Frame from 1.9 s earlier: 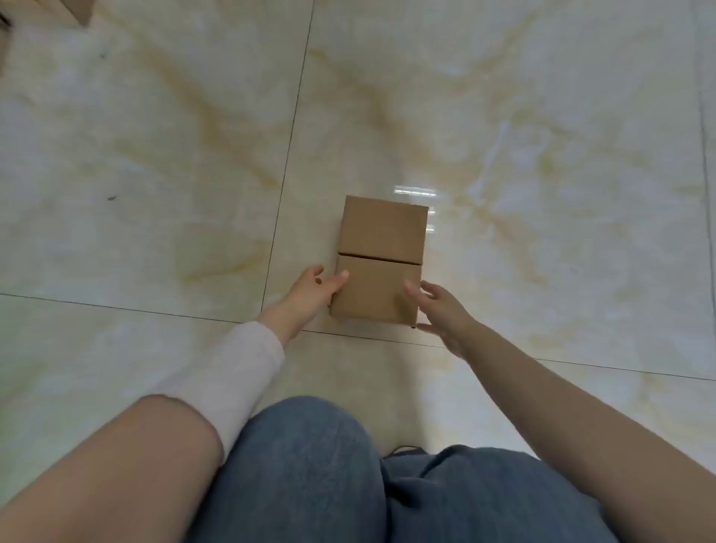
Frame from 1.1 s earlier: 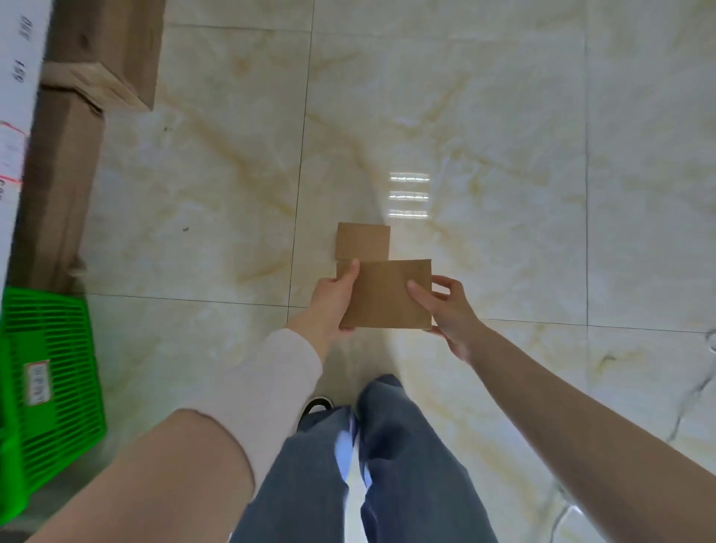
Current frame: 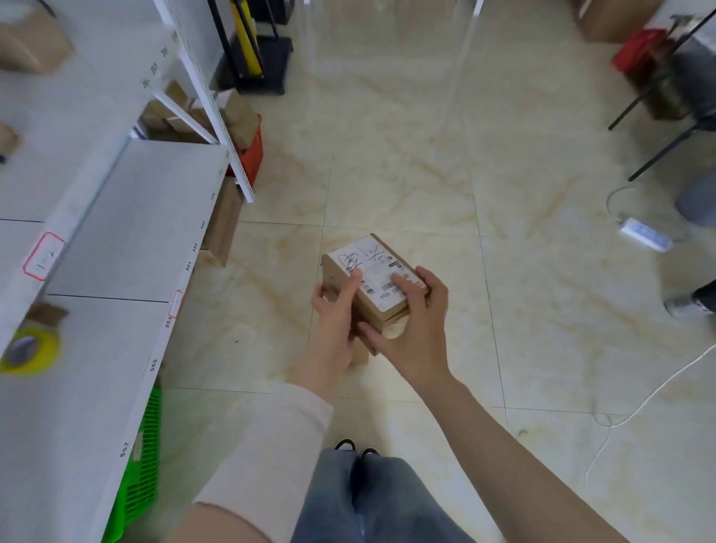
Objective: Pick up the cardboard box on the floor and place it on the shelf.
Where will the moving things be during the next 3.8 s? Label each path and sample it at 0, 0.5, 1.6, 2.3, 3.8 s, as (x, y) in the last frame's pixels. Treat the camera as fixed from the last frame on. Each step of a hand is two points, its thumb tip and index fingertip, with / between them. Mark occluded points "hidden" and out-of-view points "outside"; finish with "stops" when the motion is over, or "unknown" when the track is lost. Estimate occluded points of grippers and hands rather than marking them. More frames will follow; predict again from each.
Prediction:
cardboard box with white label marked 济南: (373, 280) (381, 306) (386, 281) (389, 296) (521, 155)
left hand: (364, 273)/(332, 279) (335, 262)/(314, 254) (381, 284)/(361, 253) (362, 284)/(356, 263) (511, 140)/(490, 143)
right hand: (356, 327)/(391, 277) (403, 308)/(399, 290) (415, 267)/(421, 248) (418, 296)/(411, 276) (546, 151)/(534, 153)

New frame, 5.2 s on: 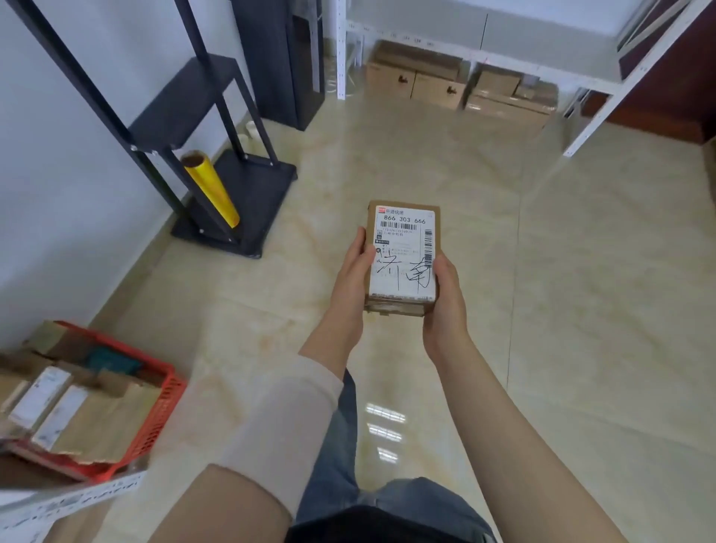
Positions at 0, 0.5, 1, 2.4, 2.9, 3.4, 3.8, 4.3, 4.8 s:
cardboard box with white label marked 济南: (403, 257) (391, 54) outside outside outside outside stops
left hand: (375, 246)/(364, 226) (372, 40)/(366, 37) outside outside outside outside outside outside outside
right hand: (431, 258)/(423, 248) (412, 51)/(409, 58) outside outside outside outside outside outside outside

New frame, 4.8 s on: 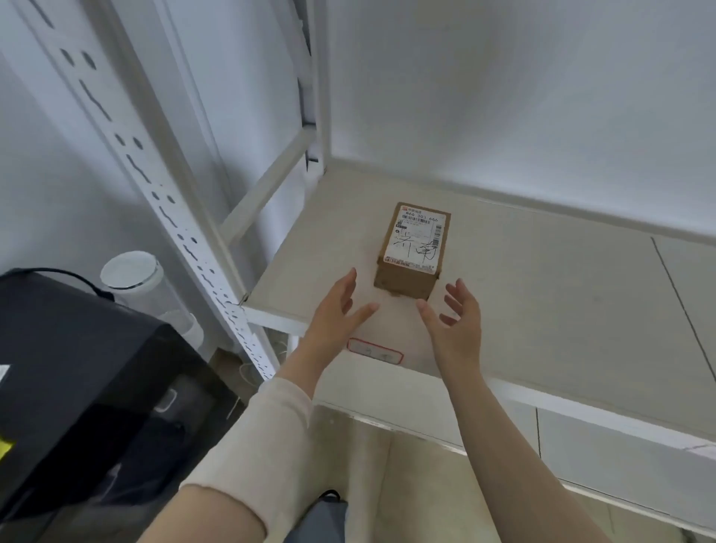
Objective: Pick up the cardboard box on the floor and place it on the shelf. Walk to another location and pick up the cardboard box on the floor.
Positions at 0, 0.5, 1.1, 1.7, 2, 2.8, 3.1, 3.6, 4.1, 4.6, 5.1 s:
left hand: (375, 305)/(353, 272) (288, 513)/(265, 479) unknown
right hand: (417, 301)/(457, 279) (325, 493)/(330, 461) unknown

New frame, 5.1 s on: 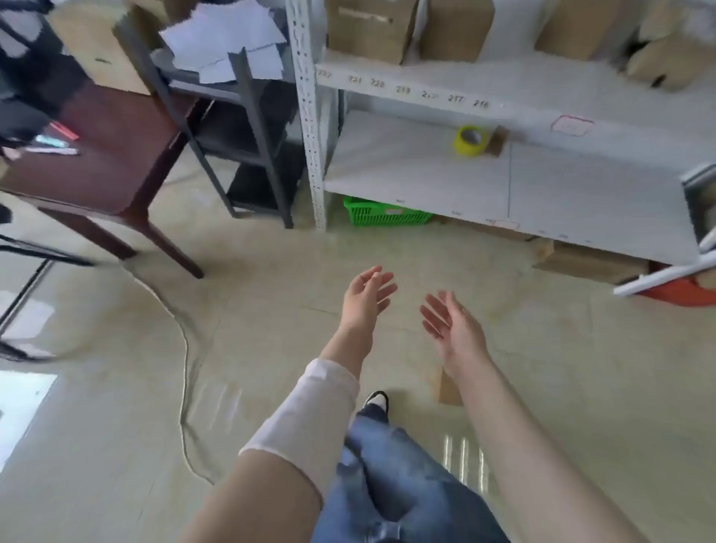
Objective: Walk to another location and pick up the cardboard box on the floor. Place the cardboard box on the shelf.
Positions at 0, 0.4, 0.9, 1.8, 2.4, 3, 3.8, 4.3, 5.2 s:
cardboard box with white label marked 青岛: (450, 387) (450, 387) (450, 387) (450, 387) (449, 385) (515, 367) (665, 369) (669, 347) (630, 359)
left hand: (378, 276)/(382, 269) (530, 267)/(535, 268) (600, 327)/(600, 335) (475, 368)/(468, 361) (459, 376)/(456, 369) (549, 331)/(519, 336) (681, 329)/(646, 339) (692, 319)/(665, 327) (657, 307)/(661, 322)
right hand: (445, 293)/(433, 292) (577, 312)/(560, 309) (619, 396)/(609, 391) (475, 403)/(461, 409) (457, 393)/(452, 401) (530, 381)/(524, 398) (671, 374)/outside (708, 393)/(679, 390) (664, 377)/(678, 385)

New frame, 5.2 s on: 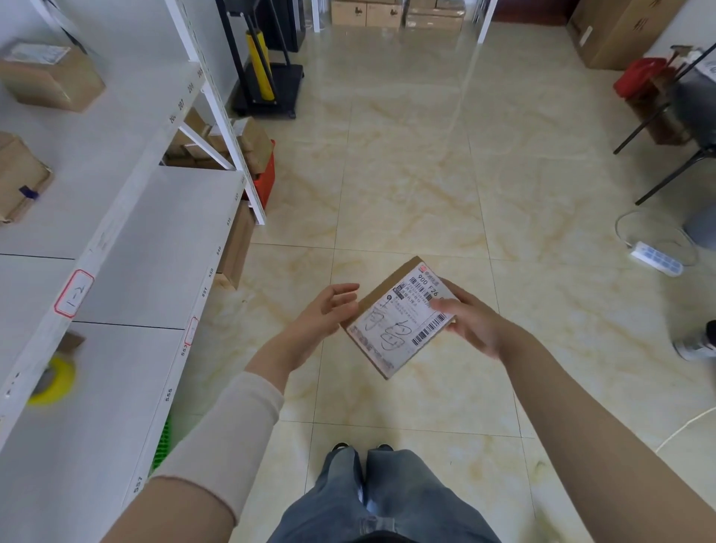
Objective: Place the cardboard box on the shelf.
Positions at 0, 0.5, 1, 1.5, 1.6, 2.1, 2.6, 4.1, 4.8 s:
cardboard box with white label marked 青岛: (399, 317) (388, 286) (404, 285) (425, 289) (431, 285) (414, 198) (402, 71) outside outside
left hand: (364, 306)/(365, 289) (372, 291)/(359, 267) (380, 283)/(376, 269) (407, 280)/(399, 271) (414, 276)/(405, 268) (399, 183)/(393, 193) (388, 60)/(384, 68) outside outside
right hand: (422, 308)/(411, 280) (407, 296)/(415, 267) (427, 289)/(432, 270) (453, 290)/(454, 274) (460, 286)/(460, 272) (435, 194)/(435, 190) (417, 59)/(419, 67) outside outside

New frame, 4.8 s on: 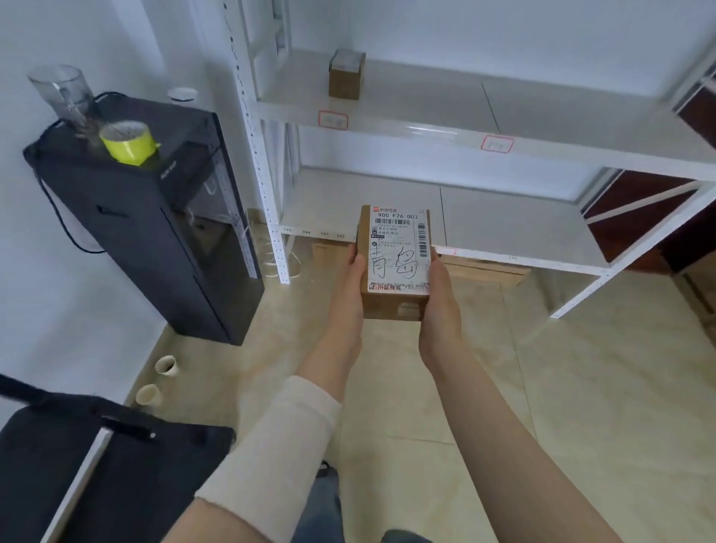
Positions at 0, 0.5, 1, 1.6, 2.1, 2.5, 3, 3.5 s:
cardboard box with white label marked 青岛: (395, 262) (388, 71) outside outside outside outside outside outside
left hand: (363, 254)/(369, 244) (360, 54)/(369, 55) outside outside outside outside outside outside
right hand: (432, 261)/(422, 247) (424, 63)/(409, 62) outside outside outside outside outside outside

